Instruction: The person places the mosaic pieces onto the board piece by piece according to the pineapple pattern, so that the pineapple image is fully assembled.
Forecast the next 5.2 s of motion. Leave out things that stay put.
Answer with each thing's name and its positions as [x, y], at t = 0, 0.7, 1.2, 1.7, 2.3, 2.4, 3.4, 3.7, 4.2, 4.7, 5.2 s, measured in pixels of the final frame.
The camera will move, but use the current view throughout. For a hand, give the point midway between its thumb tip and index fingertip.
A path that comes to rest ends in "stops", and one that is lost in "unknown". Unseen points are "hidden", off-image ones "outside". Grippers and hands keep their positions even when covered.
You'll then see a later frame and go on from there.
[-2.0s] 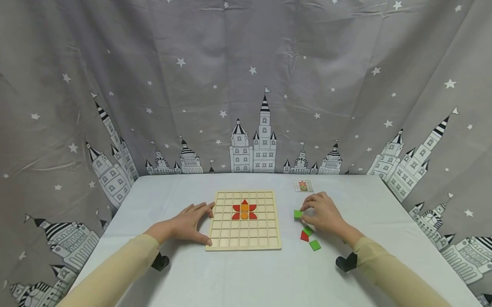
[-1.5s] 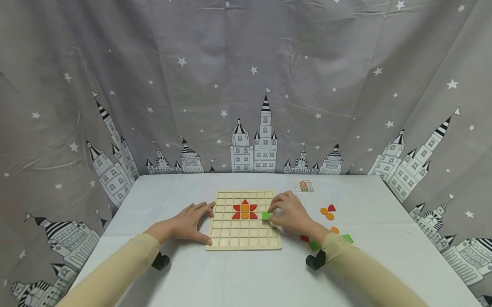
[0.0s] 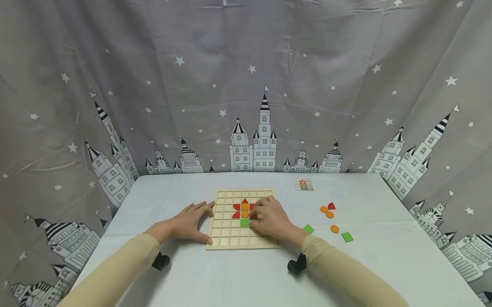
orange round tile: [334, 229] [334, 229] [335, 228] [334, 228] [334, 228] [334, 228] [294, 215] [267, 220] [254, 223] stops
right hand: [241, 219] [308, 210] [323, 228] [324, 228] [324, 229] [324, 229] [286, 216] [258, 221] [246, 223] [245, 222] [251, 216]

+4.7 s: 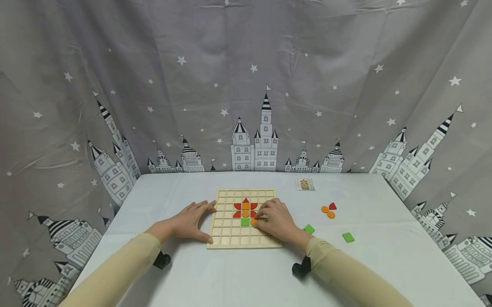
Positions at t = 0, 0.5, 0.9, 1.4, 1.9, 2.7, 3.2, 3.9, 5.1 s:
orange round tile: [331, 215] [331, 215] [331, 215] [331, 215] [330, 215] [331, 214] [331, 214] [331, 215] [239, 222]
right hand: [246, 221] [252, 216] [279, 203] [315, 200] [322, 213] [321, 214] [321, 214] [322, 215] [229, 221]

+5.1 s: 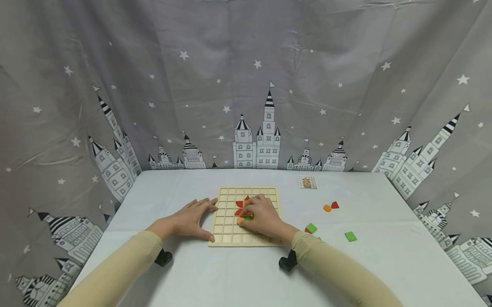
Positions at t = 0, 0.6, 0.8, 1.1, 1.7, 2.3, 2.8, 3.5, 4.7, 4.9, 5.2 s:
orange round tile: [327, 208] [327, 208] [327, 208] [327, 208] [328, 208] [328, 207] [326, 213] [325, 212] [249, 228] stops
right hand: [231, 219] [230, 219] [231, 219] [244, 211] [311, 205] [318, 207] [317, 213] [316, 212] [240, 227] stops

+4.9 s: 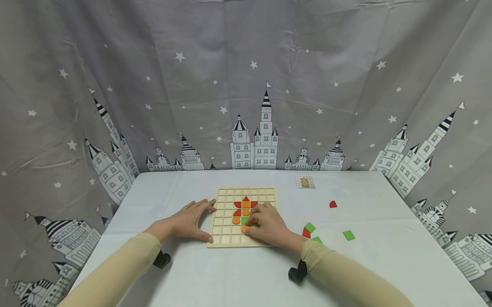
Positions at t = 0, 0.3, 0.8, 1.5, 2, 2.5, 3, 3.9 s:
green square tile: [310, 227] [310, 227] [310, 227] [310, 227] [310, 227] [310, 227] [309, 226] [317, 215]
right hand: [236, 229] [237, 228] [248, 219] [307, 202] [326, 201] [313, 214] [300, 225] [310, 216]

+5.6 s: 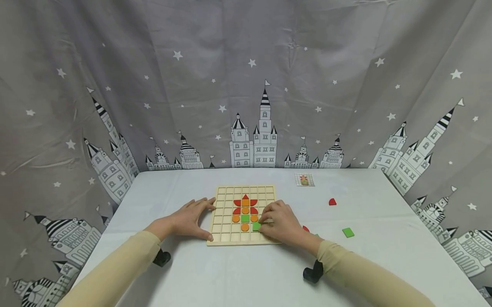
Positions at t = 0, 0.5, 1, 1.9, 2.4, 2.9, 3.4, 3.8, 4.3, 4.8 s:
green square tile: [348, 232] [348, 232] [348, 232] [347, 231] [344, 230] [342, 230] [339, 229] [302, 217] [247, 222] [237, 226]
right hand: [250, 226] [248, 226] [251, 224] [339, 229] [336, 231] [335, 229] [332, 229] [295, 219] [241, 223] [230, 226]

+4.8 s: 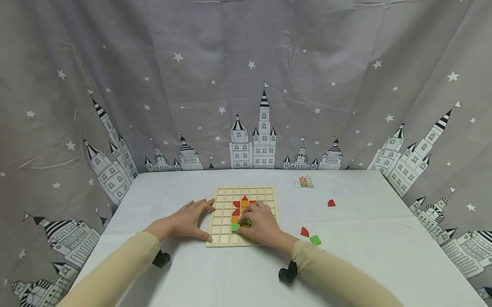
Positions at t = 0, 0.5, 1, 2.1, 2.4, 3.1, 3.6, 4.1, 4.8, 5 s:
red quarter-circle tile: [331, 203] [331, 203] [331, 203] [331, 203] [332, 202] [328, 207] [326, 209] stops
right hand: [229, 227] [229, 229] [231, 226] [323, 202] [321, 202] [319, 205] [315, 208] stops

